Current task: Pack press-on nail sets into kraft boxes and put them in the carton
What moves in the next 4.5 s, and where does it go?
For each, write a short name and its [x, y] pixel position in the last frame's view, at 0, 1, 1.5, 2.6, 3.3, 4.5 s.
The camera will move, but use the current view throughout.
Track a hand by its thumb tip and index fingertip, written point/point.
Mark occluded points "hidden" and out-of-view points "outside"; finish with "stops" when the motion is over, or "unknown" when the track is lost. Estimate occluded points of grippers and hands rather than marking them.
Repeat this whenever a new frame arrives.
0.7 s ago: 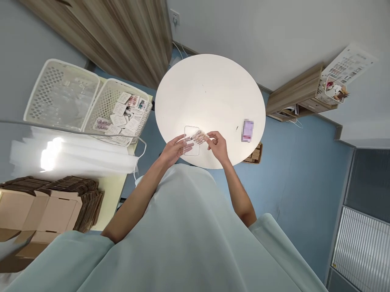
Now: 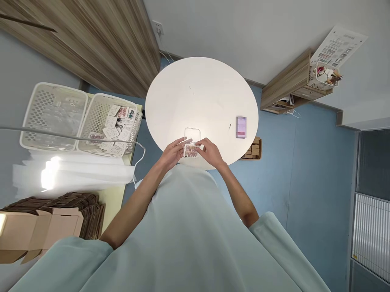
clear plastic hinged case: [192, 144] [187, 150] [185, 151] [189, 147] [176, 145] hidden
card of pink press-on nails: [191, 151] [187, 155] [186, 153] [190, 148] [176, 145] hidden
left hand: [188, 143]/[188, 138] [181, 147]/[183, 142] [179, 146]/[183, 142] [184, 149]/[184, 145] [173, 149]/[170, 148] [134, 166]/[134, 162]
right hand: [195, 148]/[195, 147] [194, 128]/[195, 138] [190, 135]/[190, 137] [192, 149]/[197, 156] [179, 149]/[180, 152] [145, 149]/[146, 148]

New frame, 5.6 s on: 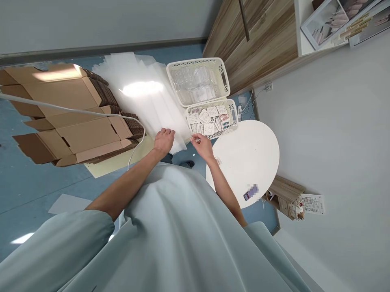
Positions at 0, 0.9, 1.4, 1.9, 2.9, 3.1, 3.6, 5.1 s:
white foam wrapping sheet: [168, 118] [169, 120] [211, 149] [246, 183] [237, 172] [238, 172] [240, 173] [236, 171]
left hand: [172, 137]/[176, 135] [176, 141]/[177, 125] [215, 177]/[226, 172] [249, 183]/[241, 174] [228, 175]/[225, 172] [229, 176]/[225, 172] [233, 180]/[228, 178] [223, 168]/[221, 168]
right hand: [191, 138]/[190, 137] [178, 126]/[174, 129] [216, 147]/[214, 147] [266, 182]/[261, 175] unknown

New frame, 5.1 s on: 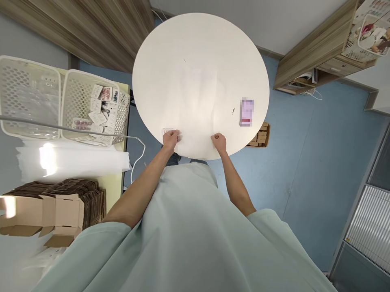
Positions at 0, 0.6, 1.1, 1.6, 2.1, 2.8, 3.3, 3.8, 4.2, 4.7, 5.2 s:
clear plastic hinged case: [167, 132] [167, 132] [167, 132] [167, 132] [169, 134] [193, 133] [196, 136] [196, 137] [196, 137] [195, 138] hidden
card of pink press-on nails: [168, 134] [168, 134] [168, 134] [168, 134] [169, 134] [193, 133] [196, 136] [196, 137] [196, 137] [195, 138] hidden
white foam wrapping sheet: [199, 115] [194, 117] [202, 115] [207, 115] [203, 114] [207, 115] [205, 115] [199, 109] stops
left hand: [180, 130]/[179, 132] [189, 131]/[189, 133] [185, 125]/[190, 131] [193, 132]/[188, 133] [176, 141]/[170, 129] [195, 141]/[192, 128] [201, 142]/[198, 131] [189, 136]/[191, 132] [189, 136]/[190, 137] [190, 136]/[189, 136] [199, 150]/[201, 135]
right hand: [213, 137]/[213, 138] [183, 127]/[189, 125] [208, 120]/[205, 120] [219, 125]/[221, 131] [220, 119]/[221, 120] [217, 141]/[223, 138] [211, 144]/[210, 146] [190, 143]/[190, 145] [189, 145]/[188, 145] [201, 138]/[203, 138] [201, 138]/[202, 139]

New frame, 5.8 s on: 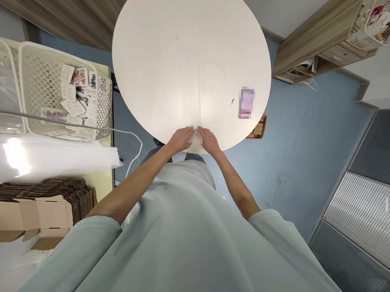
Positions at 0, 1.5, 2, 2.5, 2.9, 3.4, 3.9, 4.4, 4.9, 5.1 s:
white foam wrapping sheet: [192, 101] [190, 101] [191, 108] [190, 101] [191, 100] [190, 116] [190, 115] [190, 110] [190, 119] [191, 131]
left hand: [190, 143]/[196, 130] [195, 134]/[192, 116] [191, 139]/[189, 127] [186, 124]/[183, 125] [188, 120]/[188, 108] [190, 143]/[191, 128] [189, 136]/[190, 126] [189, 123]/[188, 112] [191, 135]/[191, 124] [191, 149]/[192, 136]
right hand: [205, 139]/[195, 129] [195, 128]/[192, 117] [194, 138]/[194, 129] [195, 121]/[197, 123] [194, 118]/[195, 110] [196, 139]/[192, 128] [192, 135]/[193, 129] [193, 122]/[197, 113] [194, 136]/[192, 125] [194, 146]/[193, 135]

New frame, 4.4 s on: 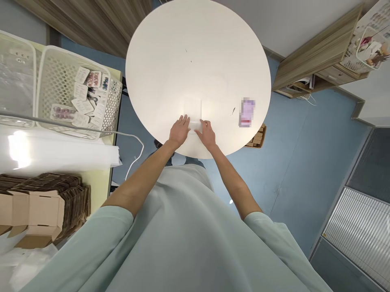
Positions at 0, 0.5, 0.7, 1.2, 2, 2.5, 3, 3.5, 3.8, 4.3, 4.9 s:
white foam wrapping sheet: [193, 116] [192, 125] [192, 135] [191, 129] [179, 128] [161, 126] [157, 124] stops
left hand: [191, 128]/[191, 117] [191, 139]/[193, 129] [191, 154]/[193, 140] [185, 135]/[184, 139] [175, 134]/[174, 129] [156, 134]/[156, 127] [149, 146]/[151, 139] [109, 166]/[109, 154] [68, 195]/[63, 185] [69, 200]/[65, 194] [55, 207]/[70, 196]
right hand: [195, 127]/[199, 119] [194, 141]/[194, 130] [193, 151]/[194, 140] [194, 133]/[197, 129] [184, 135]/[184, 132] [164, 134]/[163, 129] [173, 140]/[171, 140] [137, 156]/[135, 156] [99, 180]/[98, 181] [58, 205]/[57, 208] [80, 199]/[73, 195]

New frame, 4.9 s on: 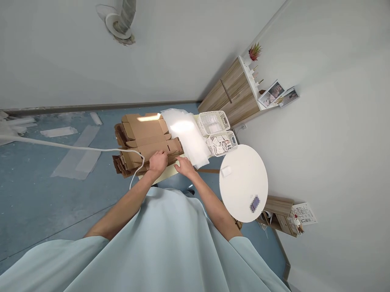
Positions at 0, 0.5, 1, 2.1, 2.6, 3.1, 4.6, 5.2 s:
kraft cardboard box blank: [151, 152] [160, 131] [219, 144] [244, 185] [240, 188] stops
left hand: [166, 156]/[169, 158] [174, 143]/[181, 138] [218, 160]/[230, 159] [234, 197]/[237, 201] [227, 193]/[232, 191] [228, 192]/[229, 191] [230, 185]/[230, 180] [232, 185]/[230, 181]
right hand: [175, 165]/[173, 159] [173, 163]/[172, 161] [250, 154]/[239, 155] [248, 202]/[245, 203] [245, 203]/[245, 202] [240, 190]/[245, 187] [233, 200]/[241, 190] [233, 200]/[241, 190]

